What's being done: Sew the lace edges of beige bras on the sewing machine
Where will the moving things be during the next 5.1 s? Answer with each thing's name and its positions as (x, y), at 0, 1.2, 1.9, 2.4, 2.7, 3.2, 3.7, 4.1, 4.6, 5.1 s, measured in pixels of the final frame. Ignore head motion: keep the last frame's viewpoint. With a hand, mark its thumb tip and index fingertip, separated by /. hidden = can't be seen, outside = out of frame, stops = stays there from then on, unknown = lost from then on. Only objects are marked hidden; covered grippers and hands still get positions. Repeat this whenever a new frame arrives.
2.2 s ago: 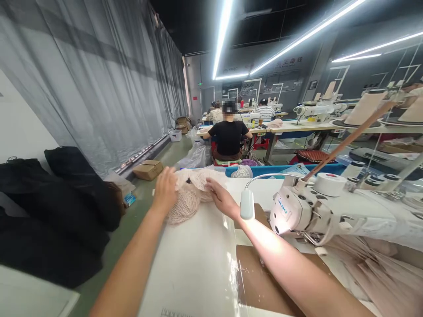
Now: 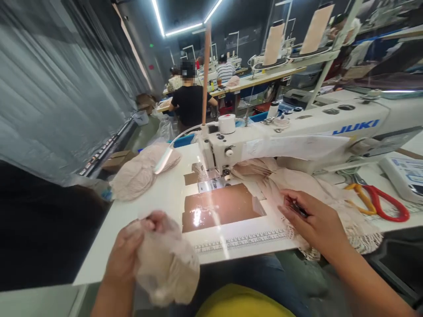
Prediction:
black thread snips: (297, 208) (240, 210) (264, 207) stops
beige lace bra cup: (167, 262) (164, 258) (210, 258) (209, 258) (208, 258) (210, 293) (211, 268) (213, 263) (207, 260) (214, 251)
beige lace bra cup: (165, 251) (186, 222) (190, 227) (144, 224) stops
left hand: (151, 226)/(157, 227) (167, 235)/(176, 223) (191, 229)/(198, 218) (176, 233)/(172, 207) (194, 252)/(197, 252) (208, 279)/(208, 239) (195, 243)/(198, 257) (199, 241)/(206, 253) (193, 237)/(200, 248) (170, 232)/(187, 230)
right hand: (282, 207)/(276, 195) (233, 211)/(229, 207) (214, 243)/(219, 246) unknown

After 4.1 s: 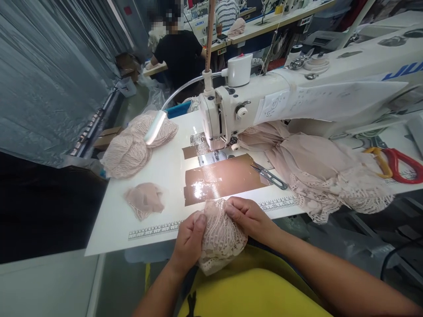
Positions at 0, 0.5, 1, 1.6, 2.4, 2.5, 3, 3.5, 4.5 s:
beige lace bra cup: (220, 234) (214, 232) (222, 224) (215, 206) (210, 218) (210, 218) (212, 215) (216, 213) (200, 171)
left hand: (205, 215)/(212, 224) (198, 211)/(206, 221) (172, 208)/(191, 205) (205, 233)/(200, 247) (208, 227)/(208, 210) (206, 221)/(206, 206) (206, 202)/(205, 207) (213, 204)/(213, 206) (227, 173)/(224, 183)
right hand: (225, 208)/(228, 219) (228, 218)/(225, 224) (236, 207)/(236, 214) (231, 193)/(230, 194) (211, 209)/(220, 217) (211, 209)/(219, 217) (213, 199)/(212, 198) (216, 196)/(223, 204) (228, 172)/(225, 177)

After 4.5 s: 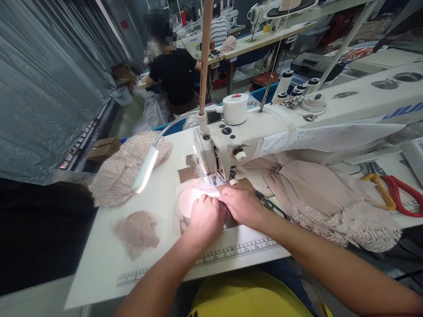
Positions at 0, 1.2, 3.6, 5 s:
beige lace bra cup: (196, 201) (195, 193) (136, 227) (141, 229)
beige lace bra cup: (137, 232) (137, 232) (219, 230) (219, 253)
left hand: (225, 206)/(222, 216) (210, 190)/(215, 185) (177, 275)/(168, 234) (195, 284)/(199, 279)
right hand: (227, 201)/(223, 205) (226, 196)/(217, 192) (232, 290)/(231, 293) (227, 255)/(224, 221)

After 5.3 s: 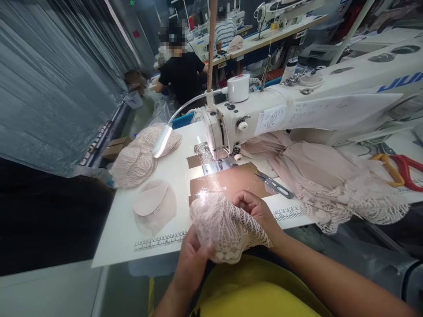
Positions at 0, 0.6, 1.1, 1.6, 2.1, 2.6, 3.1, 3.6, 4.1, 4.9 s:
beige lace bra cup: (226, 227) (221, 219) (232, 223) (218, 242) (220, 231) (224, 223) (213, 196) (206, 179) (204, 177) (202, 174)
left hand: (207, 237)/(209, 216) (190, 225)/(207, 213) (196, 244)/(191, 238) (217, 243)/(215, 235) (213, 217)/(217, 221) (217, 202)/(217, 211) (168, 172)/(169, 177) (228, 186)/(225, 191) (220, 175)/(224, 171) (213, 172)/(216, 164)
right hand: (231, 214)/(237, 210) (232, 209)/(230, 214) (233, 212)/(232, 210) (218, 227)/(225, 233) (220, 210)/(230, 219) (222, 201)/(234, 206) (245, 173)/(248, 180) (235, 183)/(229, 186) (232, 177)/(224, 174) (234, 177)/(224, 175)

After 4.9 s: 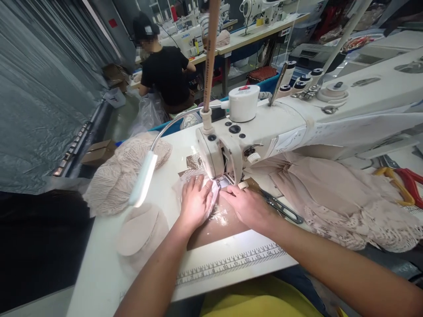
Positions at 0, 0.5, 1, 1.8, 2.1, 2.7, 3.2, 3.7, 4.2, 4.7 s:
beige lace bra cup: (197, 195) (216, 240) (222, 231) (210, 218) (199, 209) stops
left hand: (210, 193)/(212, 182) (206, 225)/(215, 212) (223, 217)/(222, 197) (204, 209)/(218, 192) (220, 215)/(220, 215) (210, 209)/(209, 216) (223, 223)/(230, 218) (222, 223)/(229, 216) (216, 213)/(224, 200) (211, 211)/(221, 197)
right hand: (234, 198)/(223, 195) (233, 201)/(224, 202) (235, 202)/(226, 201) (234, 201)/(228, 204) (239, 200)/(227, 201) (242, 222)/(231, 222) (246, 225)/(232, 223) (244, 218)/(231, 217) (243, 216)/(234, 219) (240, 214)/(232, 215)

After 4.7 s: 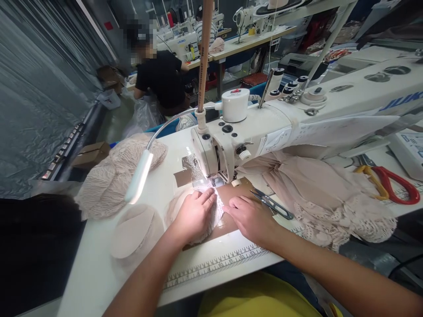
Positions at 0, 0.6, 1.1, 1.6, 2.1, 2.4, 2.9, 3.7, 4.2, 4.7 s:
beige lace bra cup: (194, 211) (189, 194) (188, 190) (187, 191) (201, 212) (201, 211) (198, 205) (195, 196) (193, 193) (193, 193)
left hand: (206, 210)/(216, 196) (206, 198)/(215, 190) (208, 192)/(217, 187) (203, 190)/(209, 184) (209, 203)/(211, 199) (211, 205)/(217, 194) (208, 203)/(217, 192) (210, 198)/(218, 191) (209, 196)/(214, 188) (210, 204)/(218, 196)
right hand: (234, 212)/(226, 214) (229, 200)/(220, 200) (226, 195)/(215, 190) (225, 193)/(214, 192) (229, 191)/(220, 192) (227, 195)/(218, 195) (226, 195)/(216, 190) (226, 196)/(216, 193) (226, 193)/(215, 189) (225, 196)/(215, 194)

